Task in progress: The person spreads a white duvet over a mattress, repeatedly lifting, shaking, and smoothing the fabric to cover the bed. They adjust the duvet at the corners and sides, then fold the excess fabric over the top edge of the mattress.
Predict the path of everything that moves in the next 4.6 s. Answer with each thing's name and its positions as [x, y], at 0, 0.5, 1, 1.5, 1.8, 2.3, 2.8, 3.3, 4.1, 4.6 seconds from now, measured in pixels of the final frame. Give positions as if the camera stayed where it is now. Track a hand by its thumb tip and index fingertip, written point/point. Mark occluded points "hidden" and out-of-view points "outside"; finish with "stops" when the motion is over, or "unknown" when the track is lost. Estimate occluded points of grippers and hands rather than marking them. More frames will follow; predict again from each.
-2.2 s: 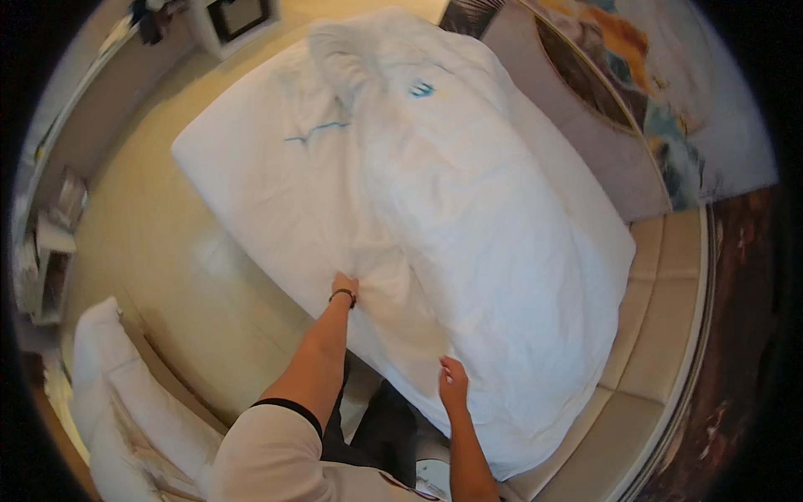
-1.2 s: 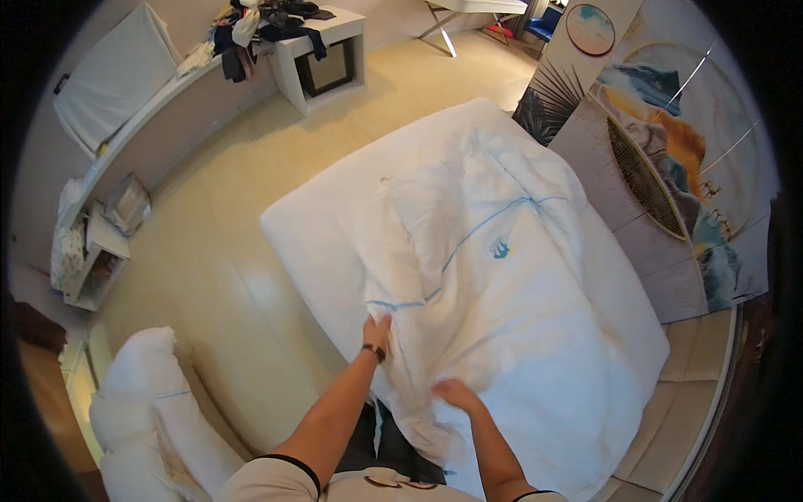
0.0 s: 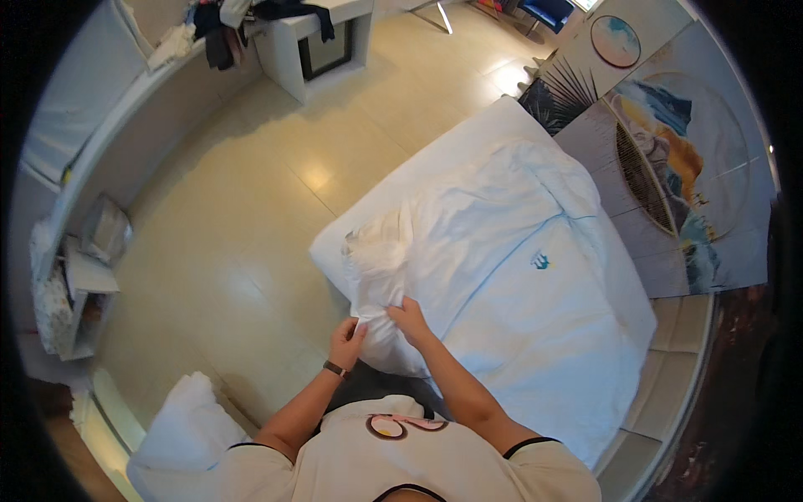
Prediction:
white duvet with blue stripe: [521, 295] [531, 296] [503, 289] [479, 340] [477, 410] [448, 352] [453, 326] [461, 314] [467, 305] [465, 313]
left hand: [365, 327]/[364, 324] [361, 288]/[364, 283] [374, 248]/[375, 251] [339, 281]/[347, 293] [302, 310]/[310, 323] [285, 294]/[291, 302] [308, 290]/[299, 294] [291, 302]/[286, 303] [300, 244]/[300, 249] [316, 251]/[304, 269]
right hand: [386, 309]/[383, 302] [404, 299]/[399, 284] [335, 297]/[329, 300] [350, 276]/[372, 278] [339, 304]/[358, 305] [258, 337]/[253, 335] [282, 337]/[288, 329] [299, 328]/[303, 315] [314, 297]/[316, 287] [283, 324]/[295, 313]

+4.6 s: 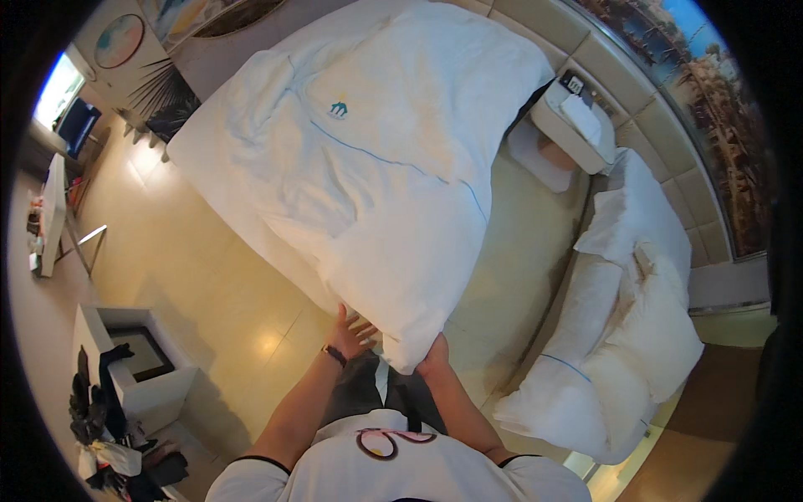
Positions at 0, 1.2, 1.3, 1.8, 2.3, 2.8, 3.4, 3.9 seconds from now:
white duvet with blue stripe: [383, 144] [359, 135] [353, 133] [296, 116] [264, 109] [275, 99] [253, 83] [234, 71]
left hand: [344, 304]/[364, 317] [318, 305]/[311, 309] [315, 314]/[310, 309] [227, 216]/[253, 216] [237, 207]/[237, 195] [218, 227]/[221, 223] [207, 113]/[212, 117] [172, 130]/[183, 127]
right hand: [426, 321]/[411, 312] [341, 290]/[347, 264] [300, 282]/[308, 252] [288, 257]/[280, 251] [232, 186]/[245, 165] [225, 184]/[234, 158] [182, 161]/[187, 155] [187, 130]/[192, 132]

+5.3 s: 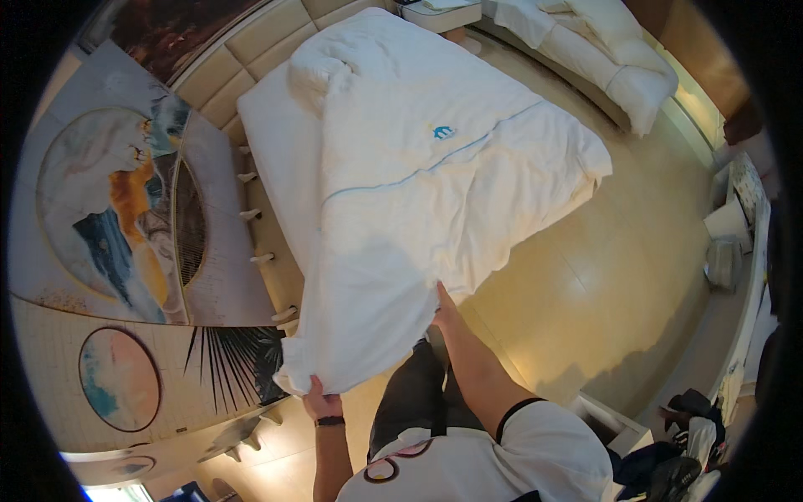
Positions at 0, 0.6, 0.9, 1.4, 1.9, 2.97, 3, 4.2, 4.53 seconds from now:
white duvet with blue stripe: [420, 169] [391, 168] [404, 178] [397, 171] [353, 173] [328, 142] [314, 143] [286, 89] [277, 84]
left hand: [312, 375]/[306, 368] [296, 375]/[286, 361] [341, 374]/[334, 369] [381, 388]/[384, 384] [322, 331]/[327, 330] [271, 288]/[278, 279] [267, 282]/[275, 274] [251, 172]/[258, 172] [257, 122]/[264, 126]
right hand: [437, 280]/[422, 288] [461, 253]/[473, 241] [482, 319]/[493, 312] [328, 328]/[352, 299] [330, 335]/[330, 322] [277, 240]/[279, 234] [268, 236]/[268, 229] [252, 163]/[254, 160] [244, 157]/[246, 158]

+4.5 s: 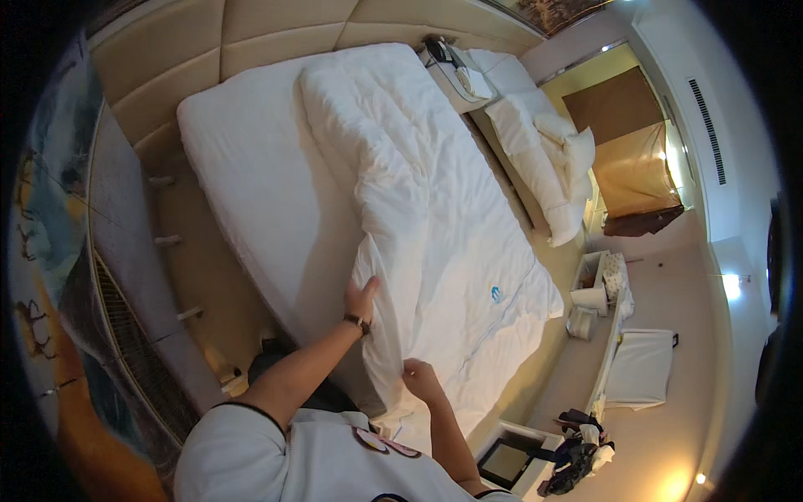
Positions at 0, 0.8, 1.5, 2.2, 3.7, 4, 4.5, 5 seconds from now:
white duvet with blue stripe: [439, 238] [440, 225] [382, 153] [359, 111] [295, 92] [314, 121] [346, 180] [380, 260]
left hand: [379, 282]/[368, 277] [338, 259]/[352, 268] [284, 221]/[298, 231] [243, 155]/[245, 125] [134, 156]/[134, 156] [136, 150]/[135, 153] [198, 166]/[187, 182] [238, 237]/[252, 212]
right hand: [406, 370]/[396, 364] [373, 305]/[367, 287] [314, 220]/[311, 214] [258, 125]/[256, 137] [270, 59]/[272, 53] [250, 65]/[254, 61] [275, 209]/[285, 204] [302, 346]/[286, 354]

